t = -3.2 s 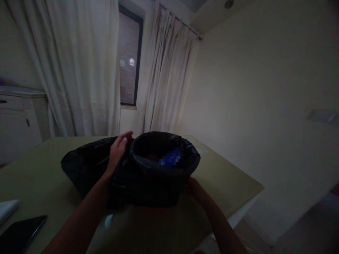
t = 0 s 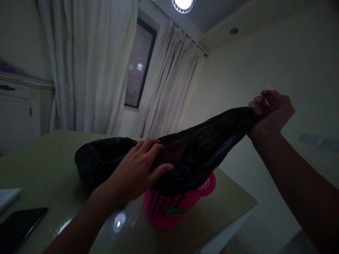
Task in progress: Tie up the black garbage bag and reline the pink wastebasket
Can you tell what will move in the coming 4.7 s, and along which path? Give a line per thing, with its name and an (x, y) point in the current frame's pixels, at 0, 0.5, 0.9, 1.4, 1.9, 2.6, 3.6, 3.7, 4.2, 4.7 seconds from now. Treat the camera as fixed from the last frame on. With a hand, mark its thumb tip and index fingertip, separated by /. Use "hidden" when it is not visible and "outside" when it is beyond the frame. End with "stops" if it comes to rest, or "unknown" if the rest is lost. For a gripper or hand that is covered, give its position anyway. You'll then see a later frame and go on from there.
filled black garbage bag: (188, 159) (184, 155) (183, 150) (186, 153) (189, 150) (187, 156) (174, 161) (174, 162) (173, 165) (171, 166)
left hand: (169, 165)/(164, 151) (146, 137)/(143, 138) unknown

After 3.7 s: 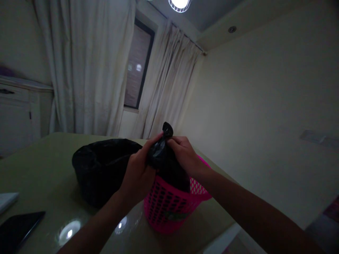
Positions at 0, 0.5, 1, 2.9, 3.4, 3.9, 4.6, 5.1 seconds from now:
filled black garbage bag: (171, 164) (169, 166) (168, 167) (188, 144) (199, 164) (206, 177) (215, 192) (215, 192)
empty black garbage bag: (103, 171) (103, 171) (103, 171) (103, 171) (103, 171) (108, 169) (107, 156) (106, 131)
left hand: (155, 159)/(163, 134) (156, 153)/(165, 141) (157, 145)/(162, 147) (189, 196)/(183, 199) (141, 147)/(141, 147) (123, 190)/(134, 172) unknown
right hand: (163, 140)/(163, 149) (158, 163)/(154, 158) (165, 158)/(165, 148) (201, 126)/(199, 123) unknown

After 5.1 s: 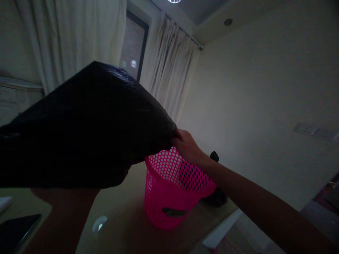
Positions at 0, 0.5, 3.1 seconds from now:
empty black garbage bag: (95, 131) (149, 177) (164, 170)
right hand: (170, 140)/(167, 142) (195, 176)/(188, 174) (189, 139)/(189, 140)

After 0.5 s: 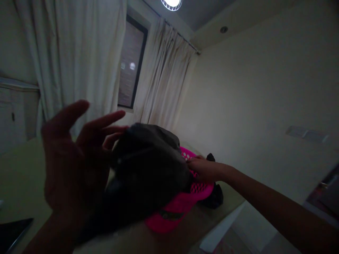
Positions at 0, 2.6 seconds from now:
empty black garbage bag: (146, 176) (161, 171)
left hand: (75, 132)/(90, 100) (176, 215)/(163, 202)
right hand: (192, 178)/(185, 175) (186, 140)/(186, 142)

